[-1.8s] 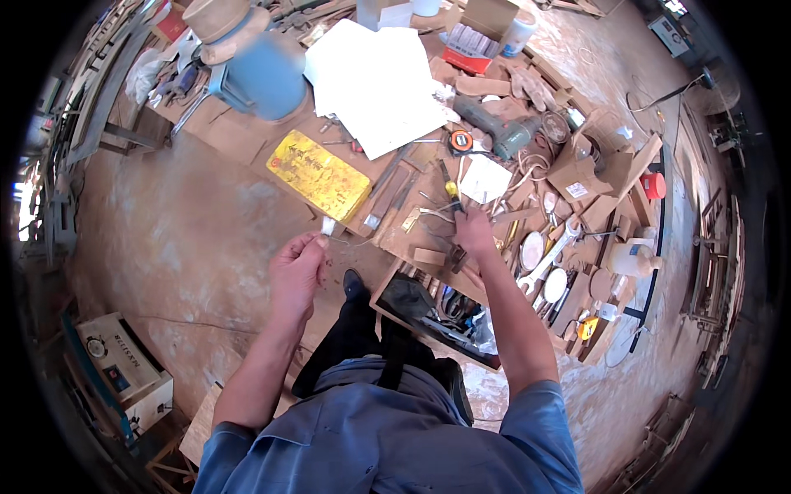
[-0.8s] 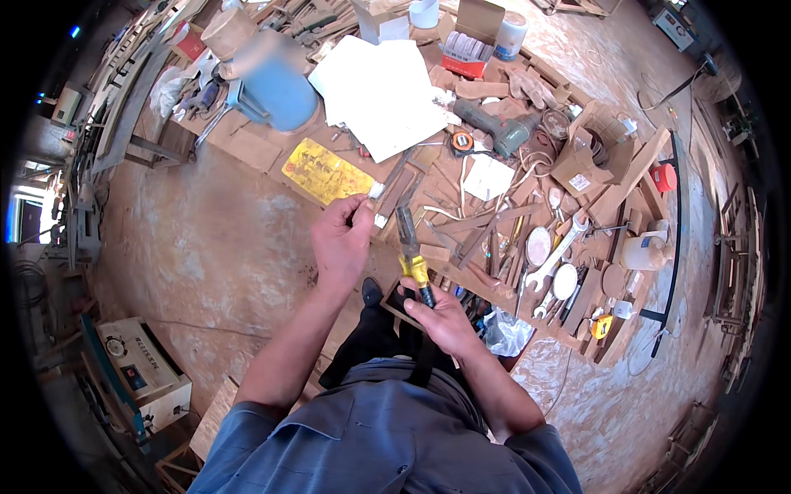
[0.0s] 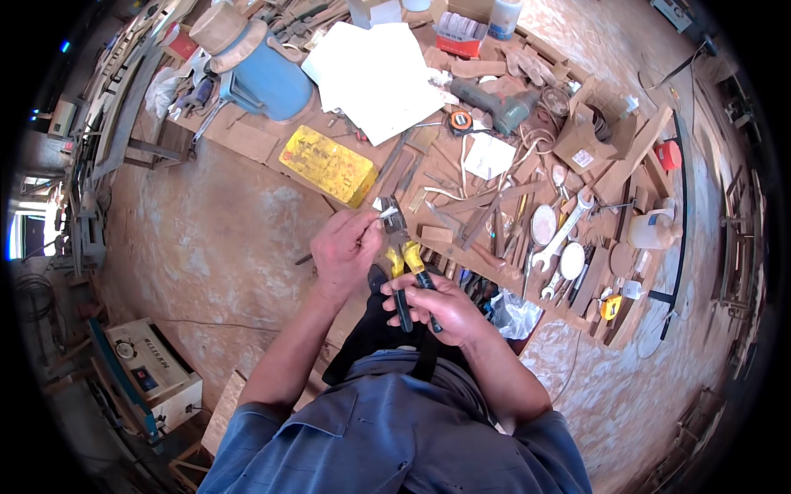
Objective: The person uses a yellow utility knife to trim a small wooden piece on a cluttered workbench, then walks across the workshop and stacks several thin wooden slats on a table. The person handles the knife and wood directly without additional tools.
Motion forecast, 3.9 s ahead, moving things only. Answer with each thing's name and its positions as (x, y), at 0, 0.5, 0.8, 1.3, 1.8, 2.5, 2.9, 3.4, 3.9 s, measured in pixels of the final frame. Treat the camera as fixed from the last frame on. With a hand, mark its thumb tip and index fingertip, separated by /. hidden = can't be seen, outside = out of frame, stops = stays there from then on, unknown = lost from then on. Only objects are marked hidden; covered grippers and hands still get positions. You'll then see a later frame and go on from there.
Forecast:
pliers with yellow and black handles: (404, 256) (405, 254) (405, 254) (408, 254) (408, 262) (408, 257) (412, 260) (449, 226) (433, 260)
left hand: (376, 225)/(375, 217) (377, 230)/(378, 221) (380, 230)/(380, 222) (384, 231)/(385, 223) (366, 216)/(369, 208) (368, 215)/(368, 210) (372, 220)/(373, 215) (366, 208)/(369, 208) (359, 209)/(363, 210)
right hand: (405, 288)/(391, 285) (403, 286)/(396, 288) (400, 285)/(398, 292) (400, 283)/(404, 298) (405, 287)/(401, 299) (405, 289)/(413, 290) (409, 284)/(420, 286) (443, 243)/(440, 256) (444, 290)/(431, 290)

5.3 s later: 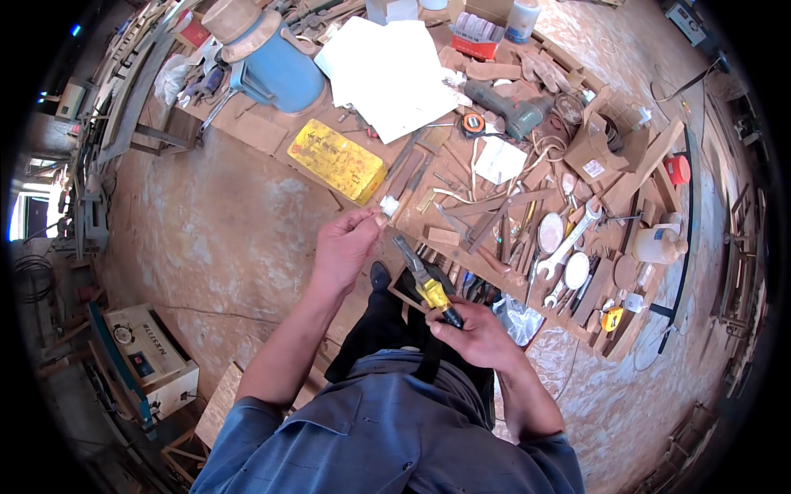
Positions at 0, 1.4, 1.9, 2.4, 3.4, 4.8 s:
pliers with yellow and black handles: (429, 287) (430, 302) (435, 305) (433, 309) (434, 291) (455, 275)
thin dark metal blade with bright tip: (377, 220) (386, 244) (390, 249) (391, 253) (390, 251) (383, 242)
left hand: (379, 216)/(383, 216) (386, 240)/(389, 240) (390, 246)/(393, 246) (391, 250)/(395, 247) (391, 249)/(395, 247) (384, 251)/(392, 247)
right hand: (433, 328)/(433, 315) (445, 334)/(427, 333) (449, 333)/(439, 343) (451, 336)/(437, 339) (442, 322)/(457, 313) (461, 313)/(459, 305)

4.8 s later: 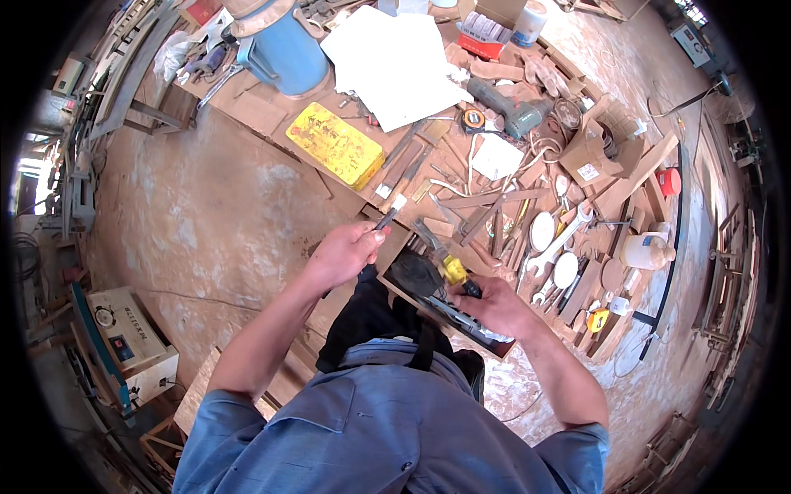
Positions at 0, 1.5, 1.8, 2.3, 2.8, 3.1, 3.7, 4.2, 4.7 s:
pliers with yellow and black handles: (450, 264) (436, 304) (436, 305) (441, 285) (445, 253) (455, 246) (451, 269) (451, 277) (454, 283)
thin dark metal blade with bright tip: (379, 227) (379, 254) (384, 258) (383, 250) (384, 251) (386, 244) (387, 235) (386, 249) (386, 254)
left hand: (381, 236)/(388, 233) (377, 262)/(379, 259) (382, 265)/(379, 267) (383, 259)/(384, 265) (398, 250)/(390, 236) (385, 266)/(381, 257) (374, 264)/(379, 263) (373, 273)/(378, 274) (372, 280)/(377, 281)
right hand: (454, 302)/(452, 295) (450, 327)/(442, 337) (443, 336)/(443, 346) (451, 309)/(465, 306) (467, 274)/(471, 271) (472, 274)/(478, 268) (459, 299)/(445, 298) (469, 303)/(449, 305) (467, 308)/(458, 314)

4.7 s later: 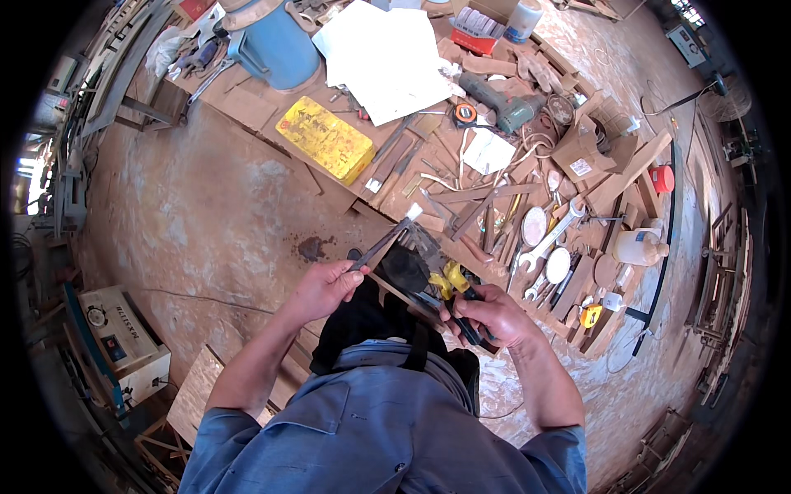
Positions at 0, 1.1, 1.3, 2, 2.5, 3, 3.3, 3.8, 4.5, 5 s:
pliers with yellow and black handles: (445, 278) (451, 264) (454, 273) (450, 280) (452, 283) (449, 279) (446, 265) (430, 265) (415, 242) (417, 231)
left hand: (361, 274)/(366, 275) (364, 274)/(367, 274) (360, 272)/(366, 269) (364, 274)/(372, 276) (367, 274)/(374, 278) (369, 272)/(368, 264) (378, 265)/(368, 260) (368, 254)/(366, 253) (364, 249)/(363, 245) (360, 248)/(361, 239)
right hand: (459, 303)/(449, 309) (460, 294)/(470, 279) (453, 310)/(449, 298) (486, 303)/(467, 320) (481, 303)/(462, 317) (449, 311)/(448, 309) (442, 294)/(451, 287) (426, 289)/(433, 295) (414, 260)/(416, 268) (412, 250)/(411, 262)

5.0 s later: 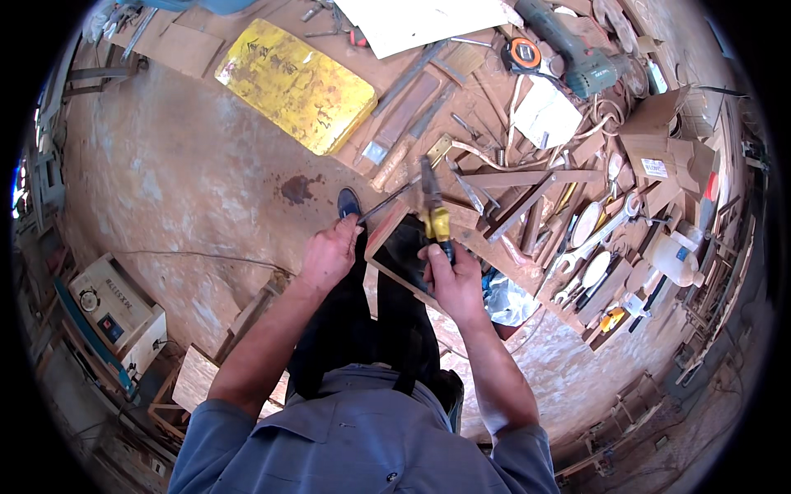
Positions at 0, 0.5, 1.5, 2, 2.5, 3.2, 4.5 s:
pliers with yellow and black handles: (436, 217) (418, 224) (429, 230) (427, 230) (421, 265) (474, 173) (506, 125)
thin dark metal blade with bright tip: (377, 209) (376, 208) (375, 210) (376, 210) (380, 206) (368, 230) (355, 234)
left hand: (356, 231)/(356, 218) (354, 230)/(355, 217) (355, 232)/(355, 217) (353, 234)/(354, 218) (357, 231)/(353, 220) (355, 258)/(353, 253) (344, 271)/(342, 265)
right hand: (429, 248)/(425, 258) (421, 253)/(430, 261) (418, 262)/(429, 265) (417, 260)/(427, 264) (416, 292)/(425, 287) (456, 213)/(471, 208) (439, 226)/(438, 215)

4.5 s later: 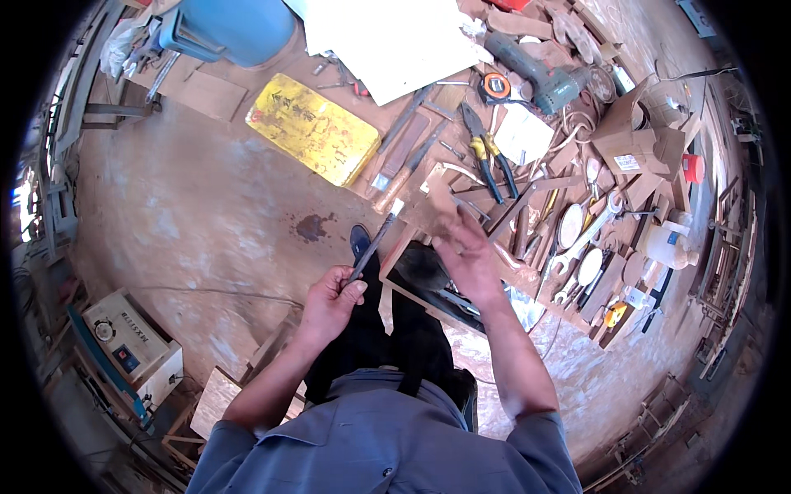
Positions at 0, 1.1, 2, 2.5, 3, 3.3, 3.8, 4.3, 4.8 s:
pliers with yellow and black handles: (483, 147) (483, 147) (483, 147) (483, 146) (513, 157) (438, 248) (442, 243) (440, 255) (437, 252)
thin dark metal blade with bright tip: (370, 252) (384, 269) (397, 264) (394, 244) (391, 240) stops
left hand: (362, 284)/(359, 279) (368, 297)/(359, 287) (381, 297)/(383, 291) (381, 270)/(387, 274) (383, 259)/(385, 266) (379, 258)/(380, 261) (375, 255)/(375, 254) stops
right hand: (439, 239)/(438, 231) (419, 252)/(416, 258) (419, 244)/(420, 247) (480, 184)/(498, 168) (498, 203)/(502, 202) (443, 276)/(448, 279) (444, 273)/(455, 276) (447, 284)/(457, 287) (444, 282)/(457, 289)

